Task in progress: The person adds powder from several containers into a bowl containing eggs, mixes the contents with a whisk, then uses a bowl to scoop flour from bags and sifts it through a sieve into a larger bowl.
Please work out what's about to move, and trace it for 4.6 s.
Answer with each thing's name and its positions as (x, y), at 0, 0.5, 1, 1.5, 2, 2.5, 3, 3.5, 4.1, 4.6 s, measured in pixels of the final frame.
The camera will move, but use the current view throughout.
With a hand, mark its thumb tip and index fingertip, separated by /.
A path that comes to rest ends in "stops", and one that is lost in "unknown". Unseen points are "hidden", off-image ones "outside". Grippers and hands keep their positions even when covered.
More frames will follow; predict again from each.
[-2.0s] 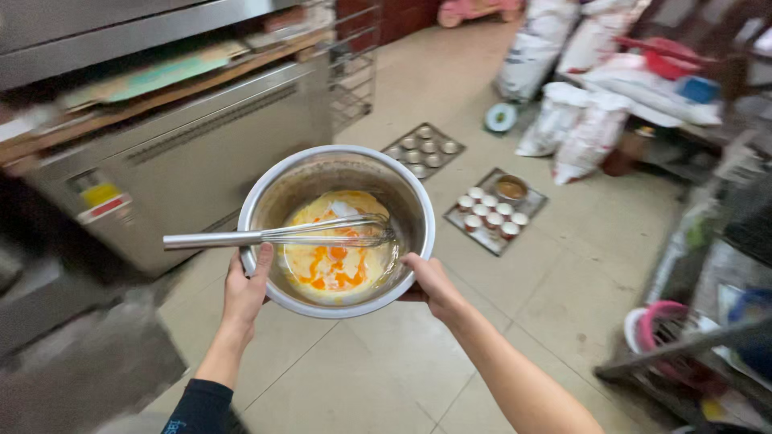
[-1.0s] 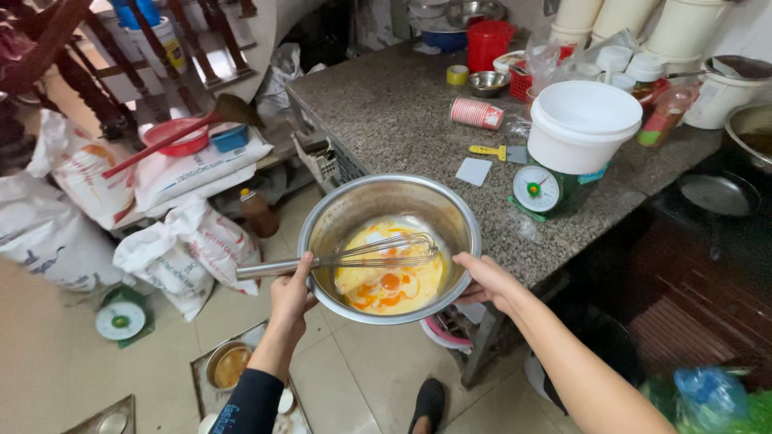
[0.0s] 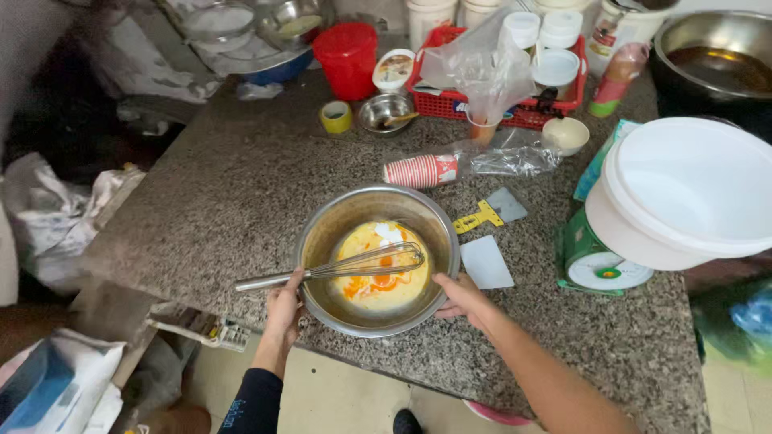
large steel mixing bowl with eggs: (378, 259) (358, 251) (463, 265) hidden hidden hidden hidden hidden hidden hidden
metal whisk: (332, 269) (320, 256) (456, 269) hidden hidden hidden hidden hidden hidden hidden
left hand: (299, 271)/(306, 277) (284, 259)/(266, 264) (734, 385)/(751, 337) unknown
right hand: (436, 276)/(433, 282) (412, 268)/(422, 278) (721, 356)/(685, 369) unknown

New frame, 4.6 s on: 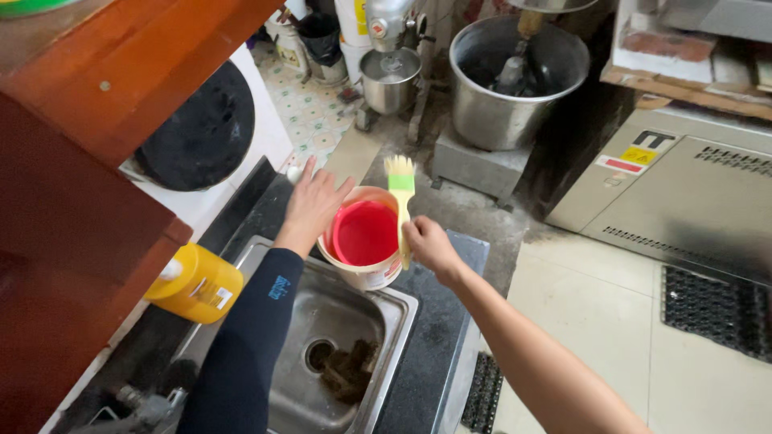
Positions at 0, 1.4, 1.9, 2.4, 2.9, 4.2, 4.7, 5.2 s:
red plastic scoop with white handle: (362, 231) (247, 315) outside outside outside (231, 372) (248, 361) (244, 366)
cream plastic tub: (365, 244) (389, 212) (492, 354) stops
green and cream pastry brush: (402, 205) (408, 174) (364, 162) hidden hidden hidden hidden hidden
left hand: (336, 198)/(347, 180) (286, 359)/(271, 351) outside outside outside/(253, 429) (314, 398)/(301, 392) (324, 391)/(313, 383) (323, 392)/(313, 387)
right hand: (405, 224)/(405, 236) (401, 205)/(408, 195) (205, 332)/(207, 308) (216, 321)/(221, 315) (373, 268)/(372, 271) (406, 253)/(404, 235) (422, 255)/(426, 239) (417, 250)/(420, 237)

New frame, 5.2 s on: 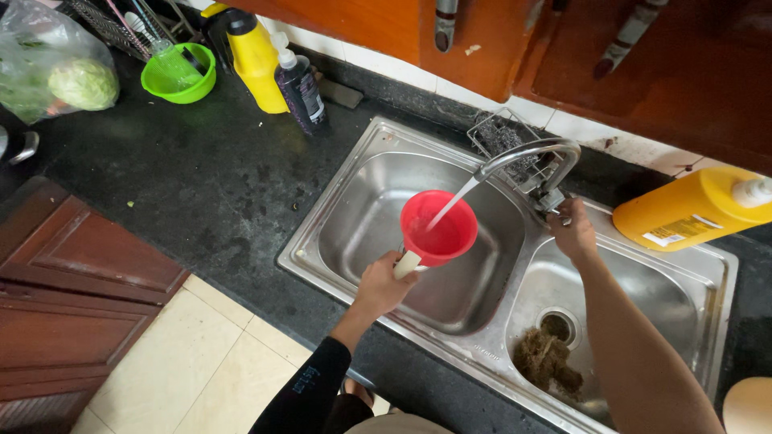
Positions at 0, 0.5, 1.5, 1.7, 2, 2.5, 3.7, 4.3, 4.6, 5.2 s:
red plastic scoop with white handle: (438, 228) (434, 229) (260, 252) (137, 329) outside outside outside hidden hidden hidden
left hand: (416, 275)/(405, 264) (411, 279)/(402, 265) (280, 316)/(267, 303) (187, 399)/(174, 390) outside outside unknown
right hand: (549, 218)/(561, 209) (550, 210)/(554, 205) (368, 174)/(373, 191) (238, 257)/(234, 260) outside outside outside unknown

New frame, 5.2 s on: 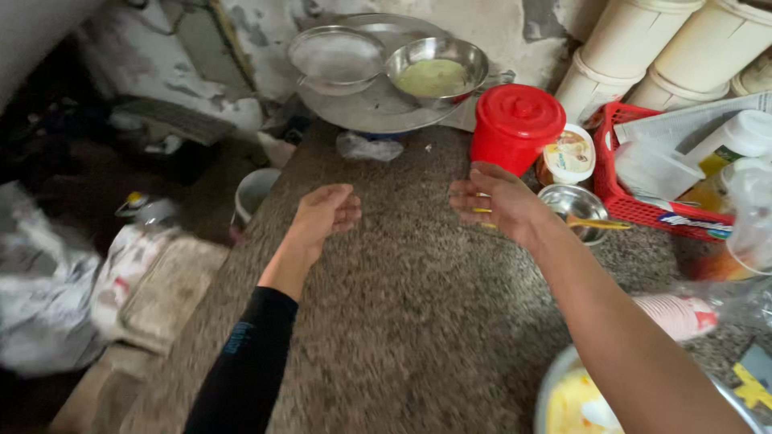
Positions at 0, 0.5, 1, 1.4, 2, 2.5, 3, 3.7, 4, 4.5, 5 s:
round metal tray: (380, 94) (384, 98) (375, 92) (341, 67) (291, 69) (332, 84) (326, 129) stops
round metal sieve: (337, 59) (337, 59) (345, 59) (307, 52) (276, 76) (307, 116) (314, 128) (309, 120) (319, 212) (334, 379) outside
small steel bowl with yellowish contents: (437, 71) (437, 71) (446, 81) (417, 71) (389, 100) (402, 130) (395, 139) stops
flour-coated blue basin: (380, 133) (384, 135) (389, 137) (368, 141) (423, 247) (423, 247) (423, 247) (404, 315) (349, 350) (340, 362) outside
crumpled clear plastic bag: (368, 147) (368, 147) (368, 147) (377, 189) hidden hidden hidden hidden (496, 355) stops
left hand: (347, 188)/(350, 188) (367, 126)/(368, 136) (359, 121)/(357, 115) (329, 122)/(326, 113) (292, 151)/(292, 143) (320, 178)/(322, 171) (311, 173)/(316, 178) (276, 166)/(282, 162) (256, 240)/(264, 226) (279, 389)/(279, 359) outside
right hand: (476, 172)/(474, 164) (463, 140)/(448, 150) (457, 124)/(432, 120) (465, 143)/(445, 155) (495, 188)/(507, 207) (453, 148)/(453, 163) (428, 157)/(435, 162) (487, 263)/(487, 242) (459, 313)/(465, 280) (455, 333)/(465, 297) outside

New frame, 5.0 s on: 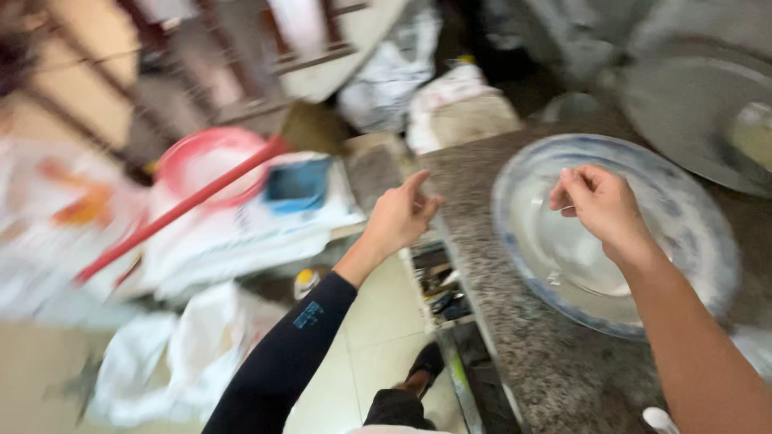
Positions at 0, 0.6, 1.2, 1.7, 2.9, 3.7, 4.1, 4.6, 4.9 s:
translucent plastic scooping bowl: hidden hidden (177, 377) (200, 370) (123, 389) outside outside (61, 203) (73, 205)
left hand: (438, 205)/(426, 177) outside (168, 402)/(174, 396) (203, 373)/(185, 376) (114, 390)/(80, 391) outside outside (62, 222)/(78, 213) (54, 228)/(72, 197)
right hand: (564, 175)/(556, 192) (273, 255)/(282, 272) (188, 334)/(196, 327) (171, 352)/(176, 341) (128, 324)/(134, 319) outside outside/(9, 257) outside outside

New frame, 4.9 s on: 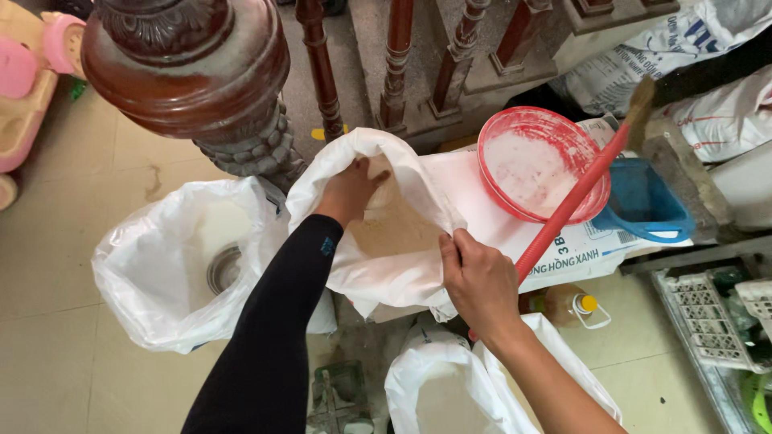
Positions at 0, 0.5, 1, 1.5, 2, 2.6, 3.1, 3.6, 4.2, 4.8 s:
translucent plastic scooping bowl: (376, 183) (374, 179) (369, 200) (378, 229) (389, 234) (311, 249) (303, 229) (611, 221) outside outside
left hand: (360, 209)/(385, 176) (364, 213)/(371, 166) (375, 228)/(373, 190) (390, 225)/(381, 209) (365, 231)/(354, 213) (270, 279)/(280, 263) (239, 276)/(259, 254) (587, 271)/(566, 242) outside outside
right hand: (444, 236)/(457, 259) (438, 240)/(452, 263) (440, 242)/(454, 265) (441, 243)/(453, 264) (448, 262)/(460, 275) (409, 281)/(422, 278) (433, 297)/(438, 279) outside outside outside

